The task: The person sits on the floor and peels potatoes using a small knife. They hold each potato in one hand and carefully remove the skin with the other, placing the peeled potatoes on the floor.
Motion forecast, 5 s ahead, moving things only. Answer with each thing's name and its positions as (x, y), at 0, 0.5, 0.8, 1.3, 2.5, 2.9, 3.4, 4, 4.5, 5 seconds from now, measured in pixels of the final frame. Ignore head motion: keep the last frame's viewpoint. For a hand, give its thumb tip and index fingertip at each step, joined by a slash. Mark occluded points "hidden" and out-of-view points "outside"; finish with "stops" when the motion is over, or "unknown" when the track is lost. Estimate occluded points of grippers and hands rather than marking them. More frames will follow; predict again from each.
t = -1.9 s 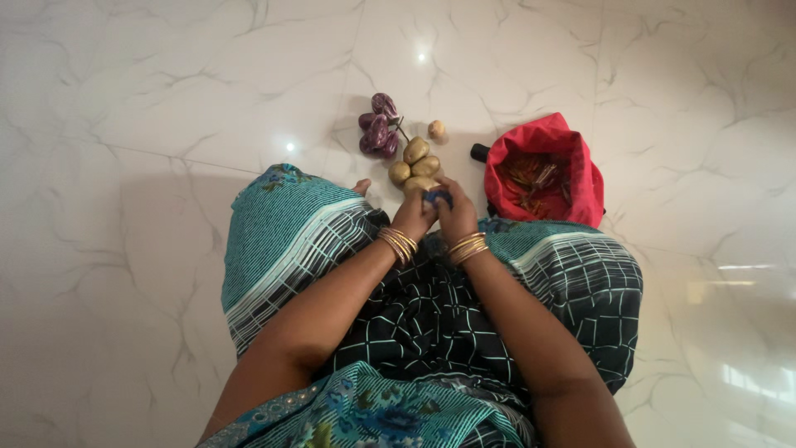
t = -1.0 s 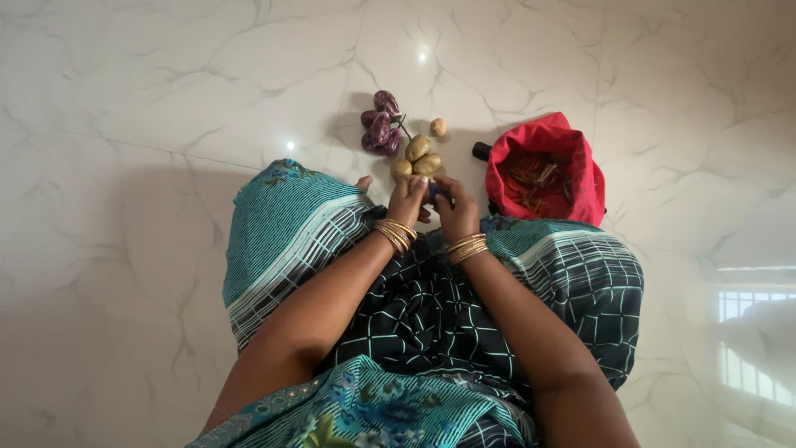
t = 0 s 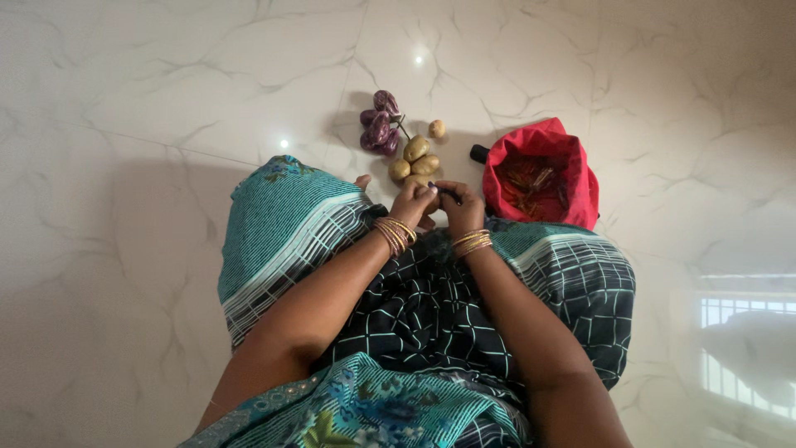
small reddish-brown potato: (425, 197) (424, 191) (423, 192) (413, 184) (426, 195) (418, 187) (419, 188) (429, 194) stops

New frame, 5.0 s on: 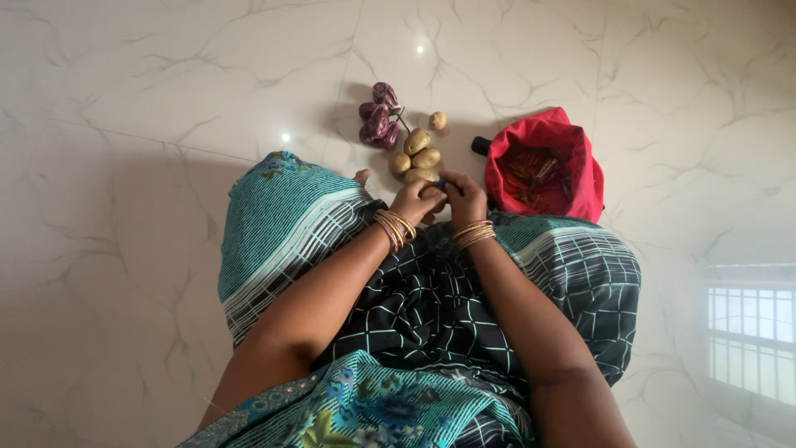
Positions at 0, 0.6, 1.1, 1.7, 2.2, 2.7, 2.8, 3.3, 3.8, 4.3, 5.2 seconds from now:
small reddish-brown potato: (432, 194) (418, 185) (413, 180) (423, 183) (423, 182) (430, 181) (434, 184) (434, 186) (431, 186) stops
left hand: (443, 193)/(435, 185) (429, 175)/(422, 179) (426, 172)/(415, 174) (434, 178)/(424, 175) (434, 176)/(426, 177) (439, 181)/(429, 174) (442, 183)/(433, 177) (439, 179)/(433, 176) (438, 178)/(430, 176) (439, 181)/(428, 175) (443, 195)/(432, 185)

